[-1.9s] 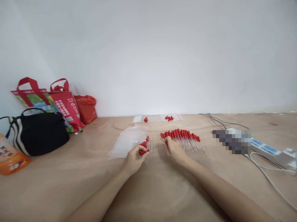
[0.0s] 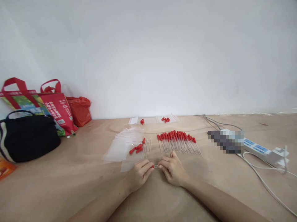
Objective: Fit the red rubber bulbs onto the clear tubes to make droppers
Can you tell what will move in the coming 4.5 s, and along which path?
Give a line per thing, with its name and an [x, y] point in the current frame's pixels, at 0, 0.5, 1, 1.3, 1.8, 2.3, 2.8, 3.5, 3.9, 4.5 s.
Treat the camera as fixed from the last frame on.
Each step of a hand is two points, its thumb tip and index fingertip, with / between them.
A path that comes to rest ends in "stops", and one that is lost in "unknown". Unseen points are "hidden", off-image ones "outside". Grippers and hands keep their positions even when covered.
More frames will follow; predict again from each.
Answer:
red rubber bulb: [151, 166] [153, 168] [145, 162] [153, 145] [168, 135] hidden hidden hidden hidden hidden
clear tube: [157, 166] [156, 168] [155, 161] [161, 152] [171, 143] hidden hidden hidden hidden hidden
red rubber bulb: [132, 150] [132, 150] [132, 150] [132, 151] [132, 151] [132, 150] [131, 146] [147, 160] [148, 160] [151, 166]
clear tube: hidden hidden hidden hidden hidden hidden [150, 146] [157, 158] [155, 161] [156, 165]
left hand: [153, 169]/[155, 170] [153, 169]/[156, 169] [148, 163]/[150, 157] [142, 156]/[143, 150] [134, 152]/[137, 149] [132, 151]/[134, 147] [129, 149]/[132, 143] [150, 161]/[153, 159] [149, 160]/[153, 161] [151, 166]/[154, 169]
right hand: [161, 166]/[159, 169] [158, 166]/[157, 174] [160, 162]/[159, 163] [165, 154]/[163, 155] [170, 140]/[171, 138] [155, 142]/[156, 141] [156, 144]/[156, 142] [162, 161]/[158, 161] [160, 164]/[156, 164] [163, 164]/[156, 165]

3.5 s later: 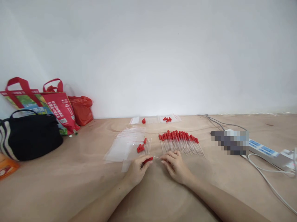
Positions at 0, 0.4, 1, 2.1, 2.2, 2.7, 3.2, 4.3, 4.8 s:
red rubber bulb: [148, 160] [150, 160] [152, 166] [160, 138] [161, 137] [160, 136] hidden hidden hidden
clear tube: [159, 158] [157, 161] [157, 166] [165, 146] [164, 145] hidden hidden hidden hidden
red rubber bulb: hidden hidden hidden hidden hidden [140, 150] [137, 145] [150, 159] [150, 160]
clear tube: hidden hidden hidden hidden hidden hidden [152, 146] [159, 158] [157, 161]
left hand: [151, 161]/[154, 159] [151, 161]/[154, 161] [153, 167]/[156, 170] [141, 154]/[141, 145] [138, 152]/[139, 145] [140, 154]/[143, 148] [143, 145]/[141, 145] [151, 161]/[154, 160] [150, 159]/[154, 161]
right hand: [164, 161]/[159, 161] [162, 164]/[157, 164] [165, 165]/[158, 166] [164, 147]/[163, 145] [164, 143]/[164, 139] [158, 142]/[159, 142] [153, 143]/[156, 147] [166, 161]/[162, 162] [162, 164]/[159, 164]

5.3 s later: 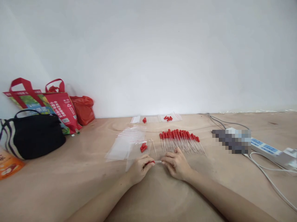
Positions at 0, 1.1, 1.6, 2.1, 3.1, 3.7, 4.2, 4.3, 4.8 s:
red rubber bulb: [151, 162] [160, 136] [157, 137] [153, 138] stops
clear tube: [158, 162] [164, 144] [160, 144] [160, 144] stops
red rubber bulb: hidden hidden hidden [141, 148] [150, 153] [149, 157] [151, 162] stops
clear tube: hidden hidden hidden hidden [160, 154] [157, 158] [158, 162] stops
left hand: [153, 162]/[155, 166] [143, 153]/[144, 147] [142, 153]/[145, 144] [143, 151]/[145, 147] [150, 155]/[153, 152] [151, 158]/[154, 159] [154, 163]/[155, 165] [154, 164]/[156, 166] [151, 163]/[155, 159]
right hand: [164, 162]/[161, 164] [163, 142]/[162, 140] [158, 142]/[159, 142] [155, 146]/[156, 147] [165, 158]/[159, 155] [162, 162]/[156, 160] [165, 162]/[160, 164] [164, 163]/[160, 165] [162, 165]/[161, 168]

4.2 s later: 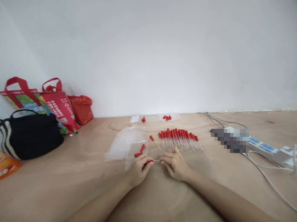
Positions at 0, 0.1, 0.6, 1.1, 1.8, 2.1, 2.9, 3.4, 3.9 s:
red rubber bulb: [149, 162] [149, 162] [149, 160] [157, 135] stops
clear tube: [157, 161] [157, 162] [157, 162] [159, 142] hidden hidden [161, 145] stops
red rubber bulb: [138, 155] [138, 155] [138, 154] [137, 154] [137, 151] [136, 153] [149, 159] [150, 161] [150, 166]
clear tube: hidden hidden hidden hidden [146, 149] [148, 149] [158, 160] [157, 161] [157, 164]
left hand: [152, 162]/[154, 164] [152, 163]/[154, 165] [150, 162]/[153, 158] [139, 156]/[141, 151] [137, 152]/[141, 151] [139, 154]/[141, 152] [151, 161]/[154, 160] [152, 161]/[155, 163] [153, 167]/[155, 170]
right hand: [164, 161]/[159, 163] [163, 162]/[159, 165] [161, 164]/[160, 167] [158, 138]/[159, 139] [147, 143]/[150, 143] [149, 140]/[151, 142] [163, 162]/[162, 164] [162, 164]/[161, 166] [162, 163]/[160, 168]

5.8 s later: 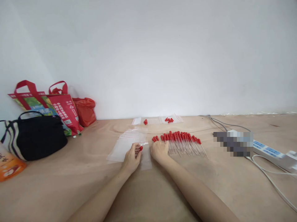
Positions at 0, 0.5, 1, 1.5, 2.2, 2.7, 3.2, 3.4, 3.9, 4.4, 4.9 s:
clear zip bag: [144, 157] [144, 157] [144, 157] [144, 157] [144, 157] [144, 157] [144, 157] [144, 156] [147, 159] [159, 171] [159, 172]
red rubber bulb: [141, 149] [151, 157] [152, 158] [152, 161] [152, 168] [155, 166] [162, 138] [163, 138] [163, 137] hidden hidden
clear tube: [151, 150] [165, 154] [162, 160] [159, 163] [160, 166] [161, 166] [166, 147] hidden hidden hidden hidden
left hand: [141, 151]/[141, 147] [152, 159]/[148, 159] [153, 160]/[150, 158] [153, 162]/[156, 163] [156, 168]/[158, 170] [156, 167]/[158, 168] [145, 157]/[147, 149] [144, 158]/[146, 152] [143, 168]/[154, 168] [159, 181]/[163, 166] [159, 186]/[164, 164]
right hand: [155, 146]/[154, 149] [170, 159]/[166, 158] [166, 163]/[160, 162] [164, 167]/[158, 166] [165, 166]/[163, 171] [163, 165]/[162, 171] [166, 146]/[162, 142] [163, 141]/[163, 140] [166, 144]/[164, 144] [176, 170]/[173, 170] [175, 191]/[166, 177]

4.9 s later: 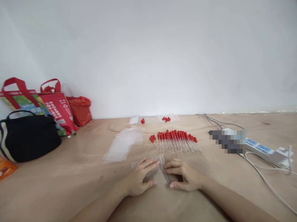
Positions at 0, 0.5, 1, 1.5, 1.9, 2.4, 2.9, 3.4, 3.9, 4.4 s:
clear zip bag: [154, 171] [154, 169] [156, 170] [156, 169] [158, 168] [159, 165] [158, 169] stops
dropper with red bulb: hidden hidden hidden [174, 134] [182, 149] [170, 156] [162, 167] [162, 167] [162, 171] [162, 171]
left hand: [155, 185]/[160, 163] [153, 180]/[157, 159] [153, 176]/[156, 159] [152, 175]/[155, 159] [152, 174]/[155, 158] [152, 173]/[153, 154] [152, 174]/[154, 155] [151, 177]/[155, 165] [151, 177]/[156, 169] [151, 178]/[155, 168]
right hand: [171, 189]/[163, 176] [170, 197]/[158, 178] [174, 142]/[175, 144] [175, 136]/[173, 132] [181, 146]/[185, 137] [174, 154]/[175, 152] [166, 168]/[169, 165] [170, 169]/[171, 170] [174, 144]/[172, 145] [170, 126]/[171, 128]

